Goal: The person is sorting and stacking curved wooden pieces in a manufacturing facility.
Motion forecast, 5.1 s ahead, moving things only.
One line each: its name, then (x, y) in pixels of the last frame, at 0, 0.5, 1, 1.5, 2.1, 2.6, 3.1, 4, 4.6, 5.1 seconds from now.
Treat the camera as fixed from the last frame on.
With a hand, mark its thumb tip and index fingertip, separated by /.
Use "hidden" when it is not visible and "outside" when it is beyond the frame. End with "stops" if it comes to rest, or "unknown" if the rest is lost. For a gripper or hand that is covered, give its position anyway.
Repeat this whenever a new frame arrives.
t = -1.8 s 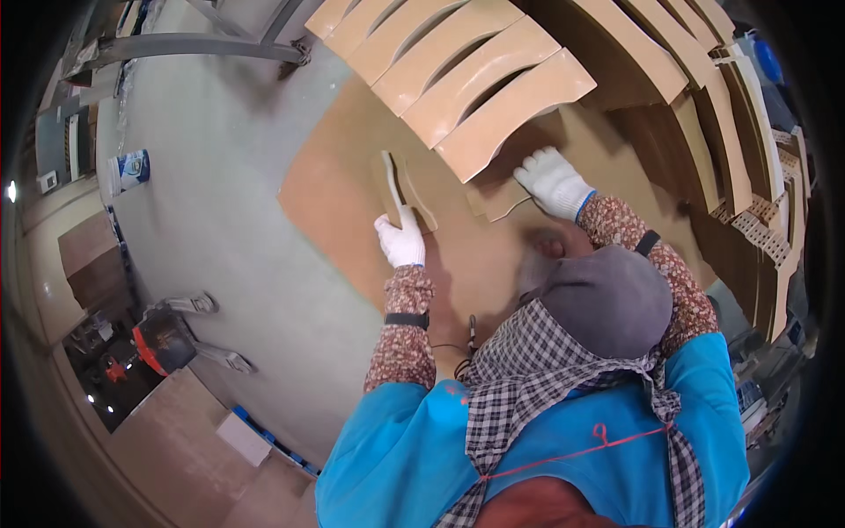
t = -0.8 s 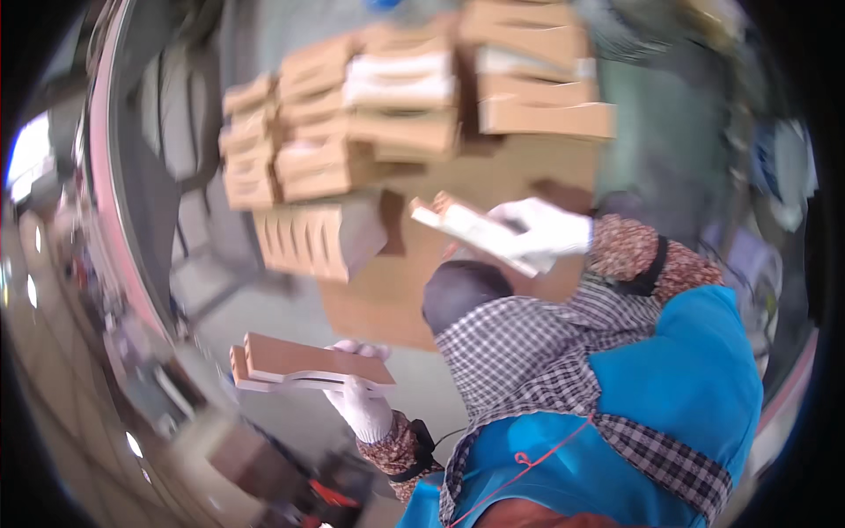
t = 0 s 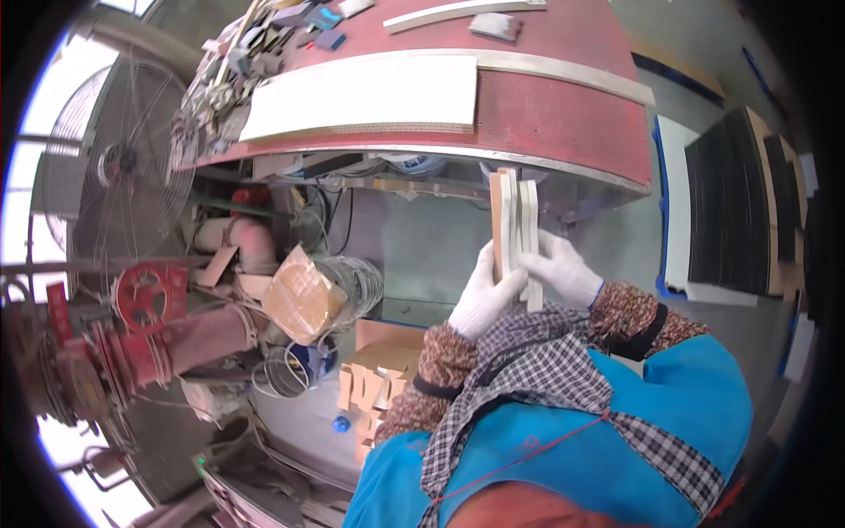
small bunch of curved wooden pieces: (503, 224) (504, 157) (524, 99) (518, 122) (486, 116) (490, 118) (491, 117) hidden hidden hidden
small bunch of curved wooden pieces: (528, 238) (524, 176) (542, 117) (533, 136) (503, 124) (505, 117) (506, 122) hidden hidden hidden
left hand: (518, 273)/(502, 244) (508, 206)/(510, 171) (525, 138)/(526, 126) (539, 179)/(500, 140) (504, 172)/(479, 178) (512, 166)/(503, 172) (480, 129)/(496, 131) (433, 130)/(430, 150) (432, 124)/(425, 148) (431, 126)/(423, 156)
right hand: (523, 260)/(513, 243) (516, 182)/(513, 173) (534, 120)/(531, 124) (533, 131)/(537, 144) (507, 115)/(508, 121) (509, 100)/(515, 105) (505, 87)/(505, 75) (449, 72)/(446, 61) (432, 73)/(432, 71) (427, 74)/(432, 74)

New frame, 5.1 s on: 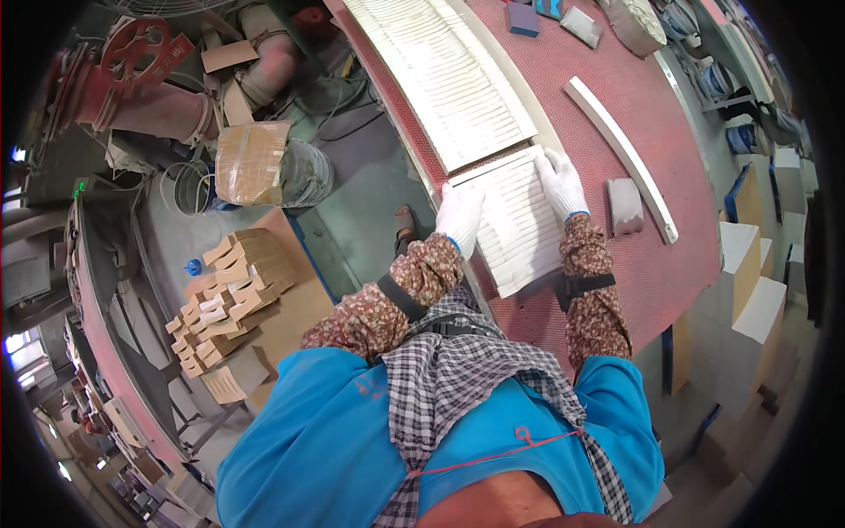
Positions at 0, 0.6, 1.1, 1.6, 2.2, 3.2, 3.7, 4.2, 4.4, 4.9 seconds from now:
stack of curved wooden pieces: (511, 219) (532, 223) (522, 225) (515, 225) (508, 228) (532, 256) (531, 257) (533, 250) stops
left hand: (480, 193)/(450, 190) (507, 197)/(495, 162) (475, 198)/(460, 166) (491, 189)/(481, 150) (496, 188)/(478, 159) (471, 262)/(516, 211) (477, 280)/(528, 234) (489, 311)/(545, 282) (497, 316)/(551, 288) (455, 230)/(454, 205)
right hand: (538, 152)/(542, 152) (557, 276)/(550, 283) (528, 278)/(517, 285) (525, 277)/(514, 282) (522, 282)/(510, 294) (533, 311)/(528, 315) (533, 307)/(527, 314) (536, 302)/(528, 312) stops

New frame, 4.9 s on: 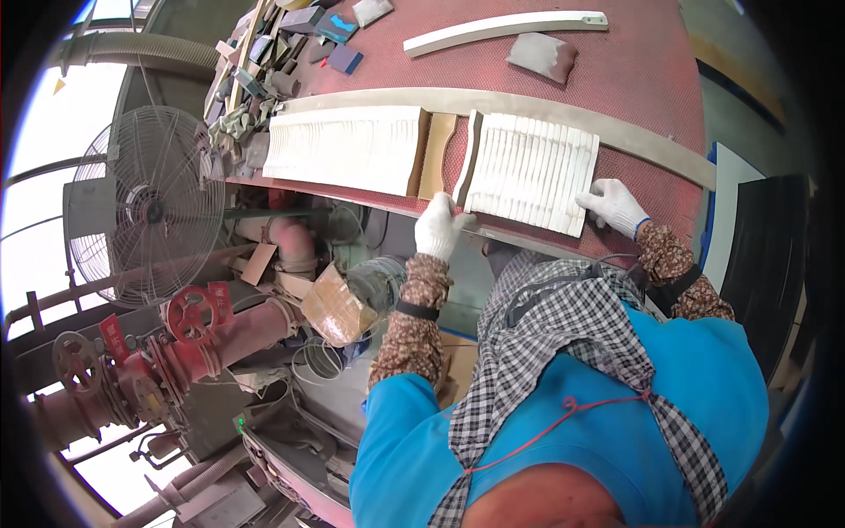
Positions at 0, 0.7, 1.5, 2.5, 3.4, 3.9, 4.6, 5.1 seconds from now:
stack of curved wooden pieces: (529, 173) (527, 173) (532, 171) (627, 187) (611, 175) (578, 197) (576, 247) (576, 247)
left hand: (473, 221)/(451, 208) (474, 216)/(461, 186) (491, 170)/(481, 165) (609, 208)/(608, 167) (579, 187)/(577, 184) (561, 220)/(560, 217) (461, 232)/(471, 226) (436, 199)/(437, 202)
right hand: (580, 198)/(589, 207) (579, 198)/(587, 206) (587, 186)/(588, 201) (617, 181)/(610, 173) (669, 182)/(657, 170) (628, 158)/(618, 156) (460, 126)/(438, 119) (456, 127)/(433, 117)

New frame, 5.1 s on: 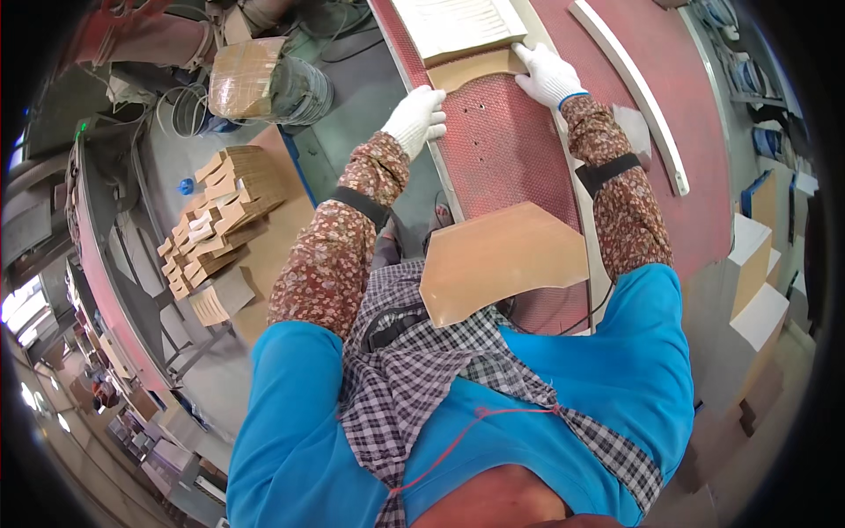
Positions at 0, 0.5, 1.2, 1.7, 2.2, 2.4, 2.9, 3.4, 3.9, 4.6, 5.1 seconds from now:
stack of curved wooden pieces: (504, 261) (504, 261) (504, 261) (509, 260) (546, 217) (552, 211) (560, 199) (376, 209) (265, 287) stops
single curved wooden piece: (473, 69) (482, 101) (508, 294) (509, 282) (540, 231) (546, 224) (552, 224) (354, 230) (252, 296) (258, 286) (261, 284)
left hand: (445, 90)/(435, 91) (429, 101)/(429, 105) (427, 314)/(414, 317) (428, 289)/(417, 291) (442, 204)/(461, 204) (452, 198)/(458, 179) (456, 177)/(486, 192) (302, 254)/(335, 237) (240, 326)/(254, 305) (265, 306)/(267, 298) (282, 285)/(276, 286)
right hand: (523, 75)/(521, 48) (533, 116)/(537, 91) (582, 281)/(581, 244) (579, 272)/(583, 222) (556, 217)/(562, 201) (555, 213)/(563, 197) (557, 220)/(559, 207) (408, 207)/(403, 200) (262, 247)/(266, 245) (257, 259)/(261, 260) (250, 257)/(258, 256)

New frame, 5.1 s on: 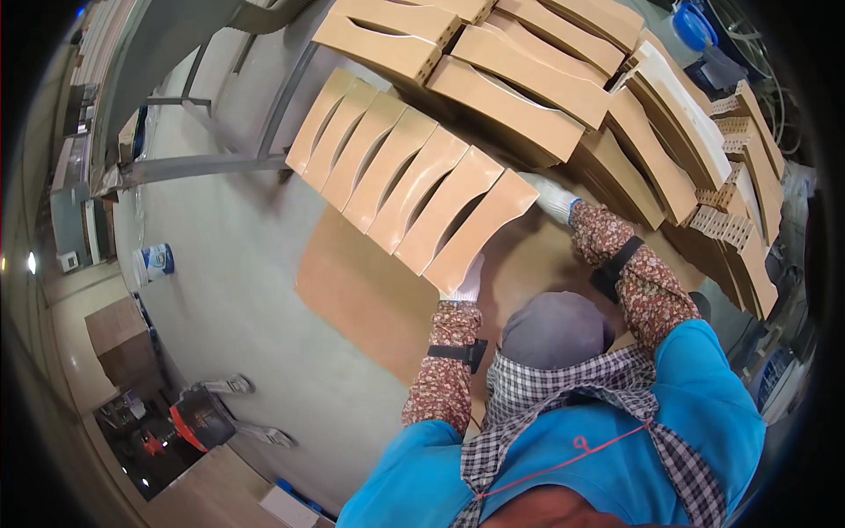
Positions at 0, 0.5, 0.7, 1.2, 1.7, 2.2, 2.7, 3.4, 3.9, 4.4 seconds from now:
stack of curved wooden pieces: (482, 231) (475, 237) (477, 236) (480, 238) (476, 235) (470, 231) (453, 207) hidden hidden hidden
single curved wooden piece: (482, 231) (476, 236) (478, 235) (481, 237) (476, 234) (470, 231) (436, 199) hidden hidden hidden
left hand: (482, 255)/(468, 239) (471, 256)/(461, 242) (467, 254)/(457, 239) (465, 259)/(452, 241) (467, 255)/(454, 236) (489, 255)/(478, 242) (476, 273)/(493, 278) unknown
right hand: (519, 177)/(511, 181) (512, 177)/(508, 175) (505, 158)/(498, 157) (500, 160)/(496, 165) (509, 159)/(499, 163) (525, 191)/(514, 191) (560, 267)/(559, 266) (721, 473)/(721, 452) unknown

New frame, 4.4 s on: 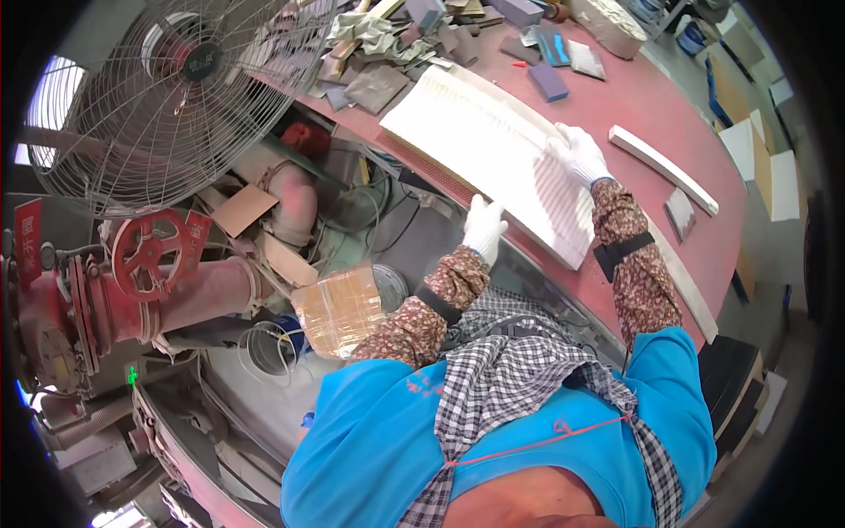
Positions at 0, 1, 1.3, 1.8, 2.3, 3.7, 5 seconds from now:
stack of curved wooden pieces: (544, 205) (548, 211) (550, 215) (565, 226) (566, 228) (557, 224) (596, 231)
left hand: (508, 210)/(499, 204) (491, 205)/(494, 201) (499, 210)/(500, 212) (524, 222)/(491, 209) (543, 194)/(518, 183) (492, 218)/(486, 198) (613, 232)/(604, 190)
right hand: (554, 139)/(562, 125) (537, 142)/(535, 137) (540, 154)/(538, 146) (579, 166)/(580, 153) (599, 269)/(592, 279) stops

